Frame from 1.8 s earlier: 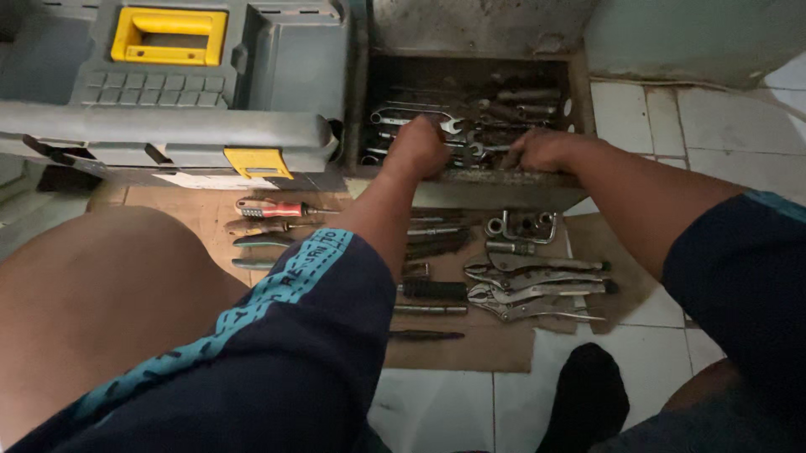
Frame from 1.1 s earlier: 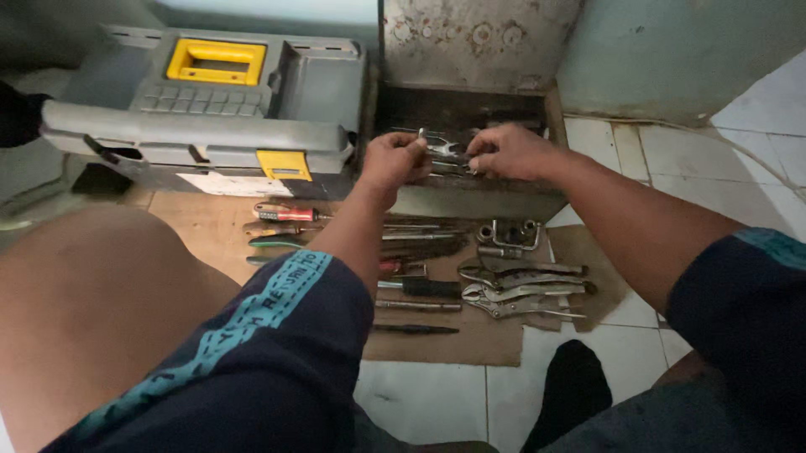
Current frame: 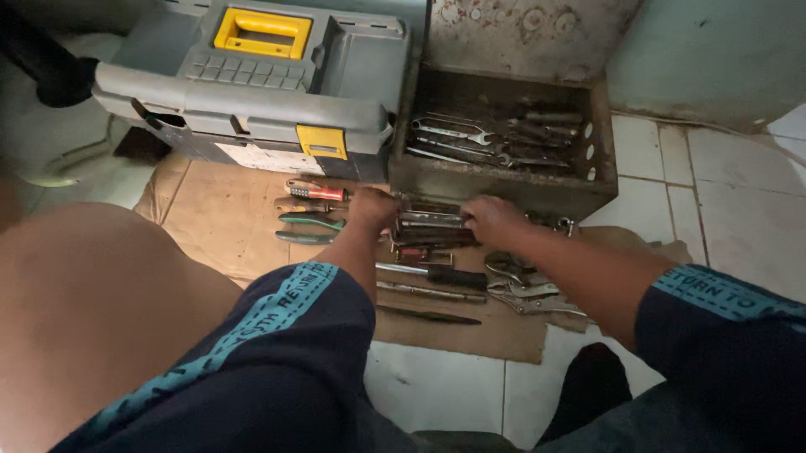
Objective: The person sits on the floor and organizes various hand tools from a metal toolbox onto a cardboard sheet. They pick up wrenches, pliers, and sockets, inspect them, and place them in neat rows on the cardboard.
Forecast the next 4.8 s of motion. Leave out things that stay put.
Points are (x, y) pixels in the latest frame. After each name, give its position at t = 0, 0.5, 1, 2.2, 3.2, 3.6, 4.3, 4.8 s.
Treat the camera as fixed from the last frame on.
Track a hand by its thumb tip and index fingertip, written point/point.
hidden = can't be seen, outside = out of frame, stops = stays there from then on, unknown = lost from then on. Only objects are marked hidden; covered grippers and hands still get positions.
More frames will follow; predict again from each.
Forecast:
slim dark steel wrench: hidden hidden hidden hidden (454, 170) (423, 224) (423, 226) (443, 226)
left hand: (402, 202)/(389, 206) (404, 196)/(393, 197) (462, 155)/(458, 163) (495, 148)/(488, 142) (422, 137)/(415, 138) (387, 204)/(379, 203) (385, 212)/(380, 210) (449, 140)/(443, 141)
right hand: (467, 227)/(467, 220) (461, 219)/(463, 219) (522, 146)/(520, 143) (526, 174)/(525, 179) (494, 192)/(493, 176) (458, 234)/(454, 224) (456, 251)/(457, 241) (465, 152)/(467, 146)

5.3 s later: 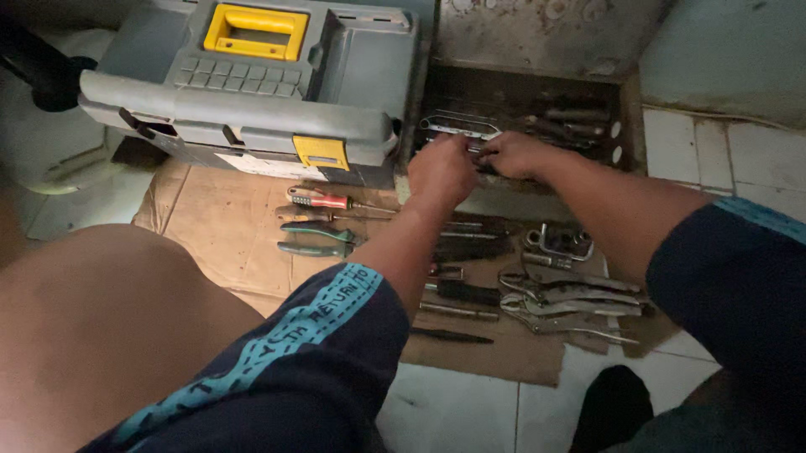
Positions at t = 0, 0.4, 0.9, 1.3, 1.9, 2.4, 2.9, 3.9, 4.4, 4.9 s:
steel T-handle wrench: hidden hidden hidden (464, 137) (435, 222) (426, 224) (427, 227) (459, 233) stops
left hand: (468, 158)/(463, 151) (460, 160)/(449, 152) (475, 151)/(456, 142) (440, 125)/(437, 116) (391, 189)/(379, 187) (389, 204)/(381, 203) (386, 208)/(381, 207) (470, 142)/(473, 135) (466, 166)/(465, 153) (469, 155)/(468, 140)
right hand: (485, 163)/(481, 160) (465, 172)/(467, 162) (470, 169)/(476, 162) (490, 152)/(499, 143) (466, 227)/(473, 216) (461, 233)/(458, 220) (472, 236)/(457, 225) (530, 163)/(529, 152) (498, 178)/(497, 167) (518, 164)/(518, 159)

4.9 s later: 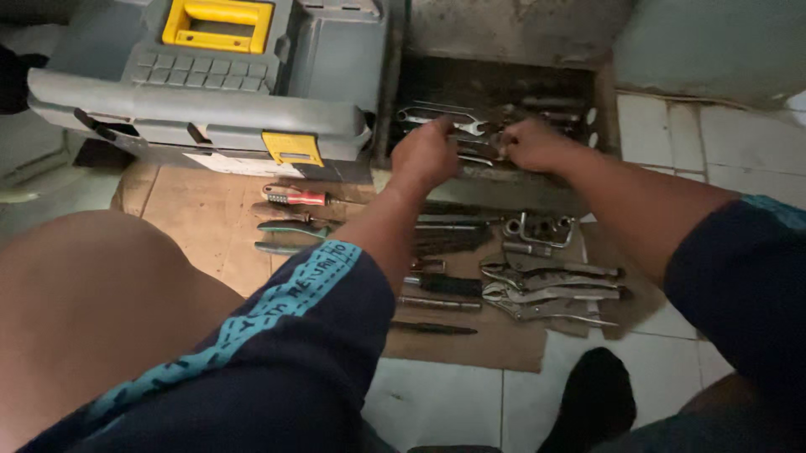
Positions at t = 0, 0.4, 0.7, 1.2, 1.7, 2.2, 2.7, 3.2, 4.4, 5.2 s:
long rusty wrench: hidden (469, 156) (437, 184) (387, 280) (388, 315) (429, 321) stops
shiny open-end wrench: (522, 157) (522, 157) (522, 157) (522, 157) (522, 157) (522, 157) (524, 157) (525, 156) (504, 139) (460, 246)
left hand: (452, 145)/(450, 130) (434, 120)/(422, 102) (392, 141)/(380, 135) (355, 251)/(349, 260) (346, 292)/(342, 294) (394, 213)/(387, 225) (447, 144)/(446, 139) (447, 146)/(436, 144) (454, 128)/(447, 123) (429, 239)/(432, 247)
right hand: (503, 153)/(503, 148) (509, 152)/(510, 146) (484, 190)/(485, 182) (444, 274)/(445, 266) (439, 311)/(443, 303) (436, 259)/(437, 257) (517, 159)/(518, 153) (549, 160)/(550, 150) (529, 160)/(531, 146) (494, 256)/(493, 247)

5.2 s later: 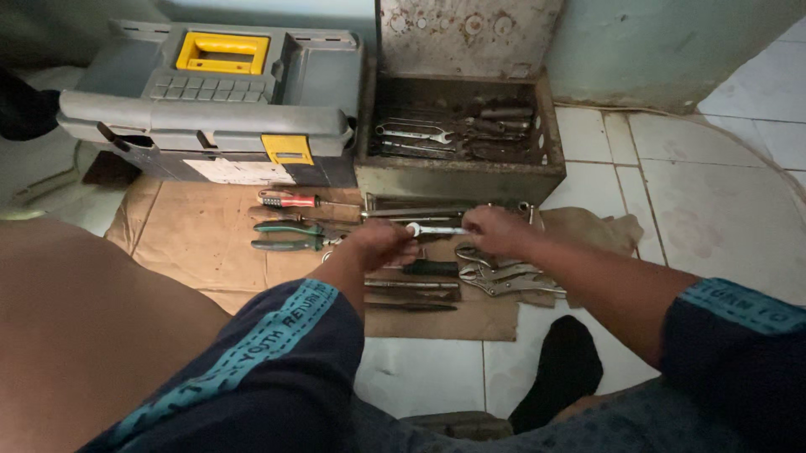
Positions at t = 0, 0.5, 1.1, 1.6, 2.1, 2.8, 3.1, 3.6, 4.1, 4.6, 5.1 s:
shiny open-end wrench: (440, 230) (432, 235) (405, 226) (407, 225) (431, 221) hidden hidden hidden hidden hidden hidden
dark flat wrench: hidden hidden hidden hidden hidden (487, 154) (490, 141) (488, 138) (417, 217) (412, 220) (413, 226)
left hand: (412, 229)/(416, 237) (404, 235)/(408, 242) (382, 232)/(384, 236) (380, 231)/(378, 229) (429, 147)/(422, 147) (425, 151)/(423, 147) (429, 141)/(424, 142) (434, 135)/(426, 130) (388, 200)/(388, 205) (383, 215)/(385, 218) (371, 215)/(365, 222)
right hand: (470, 237)/(468, 229) (461, 244)/(463, 237) (442, 230)/(436, 225) (451, 232)/(443, 227) (481, 142)/(481, 136) (492, 174)/(492, 156) (489, 153)/(493, 143) (515, 127)/(515, 126) (455, 200)/(452, 204) (446, 205)/(440, 213) (448, 217)/(448, 221)

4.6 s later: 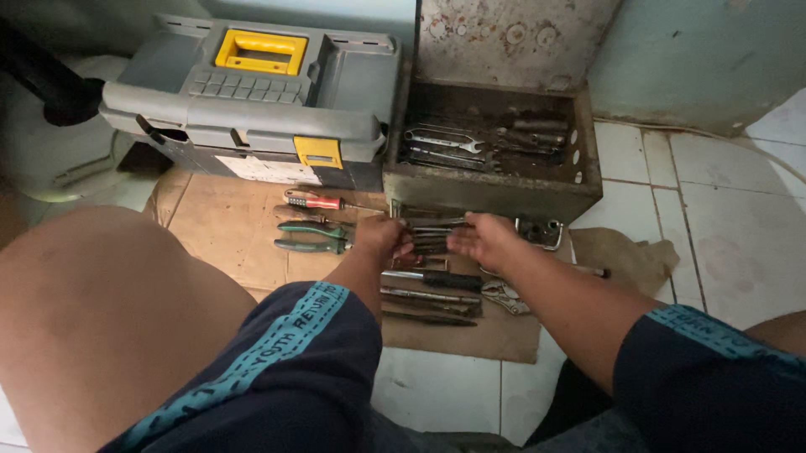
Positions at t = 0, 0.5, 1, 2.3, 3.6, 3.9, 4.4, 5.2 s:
dark flat wrench: (435, 229) (435, 235) (466, 233) hidden hidden hidden hidden hidden
dark rusty tube socket: (519, 138) (519, 138) hidden (527, 144) (554, 258) (560, 260) stops
left hand: (404, 221)/(405, 225) (392, 220)/(385, 227) (473, 150)/(465, 149) (493, 142)/(484, 139) (521, 295)/(534, 283) (526, 290)/(535, 279) (551, 172)/(549, 166) (516, 156)/(506, 152)
right hand: (470, 216)/(462, 223) (471, 229)/(470, 232) (526, 147)/(526, 146) (537, 158)/(543, 148) (575, 267)/(572, 255) (583, 250)/(579, 238) (590, 141)/(592, 136) (543, 142)/(540, 123)

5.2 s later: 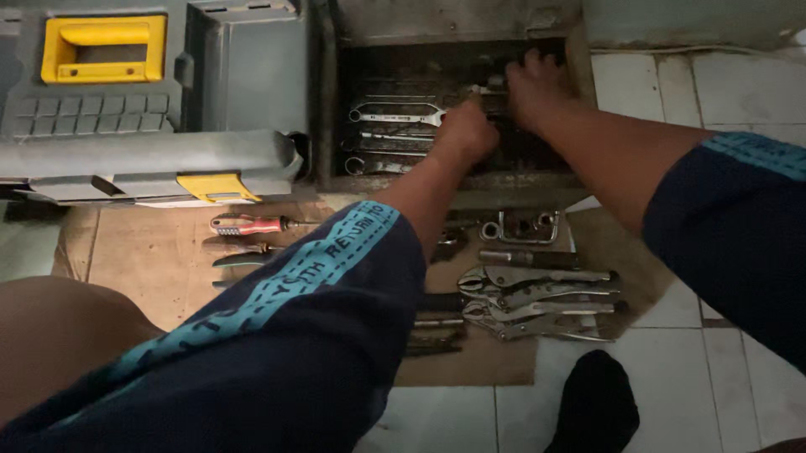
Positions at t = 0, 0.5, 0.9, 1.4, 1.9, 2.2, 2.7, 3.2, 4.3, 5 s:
long grey tube socket: (516, 79) (495, 102) (514, 214) (469, 271) (468, 273) (465, 276) (465, 276) (465, 276) hidden hidden
short steel socket: hidden hidden (484, 150) (484, 150) (484, 150) (484, 150) (484, 150) (481, 137) (534, 286) (534, 282)
left hand: (488, 130)/(477, 124) (483, 87)/(474, 82) (488, 175)/(471, 180) (438, 261)/(433, 268) (430, 245)/(423, 241) (476, 173)/(470, 166) (447, 145)/(443, 134) (444, 151)/(444, 141) (510, 272)/(507, 250) (506, 286)/(504, 276)
right hand: (522, 107)/(517, 80) (500, 124)/(500, 101) (542, 221)/(530, 203) (496, 277)/(496, 255) (503, 255)/(505, 242) (526, 185)/(526, 178) (505, 146)/(515, 136) (493, 148)/(509, 142) (549, 278)/(548, 258) (539, 274)/(540, 252)

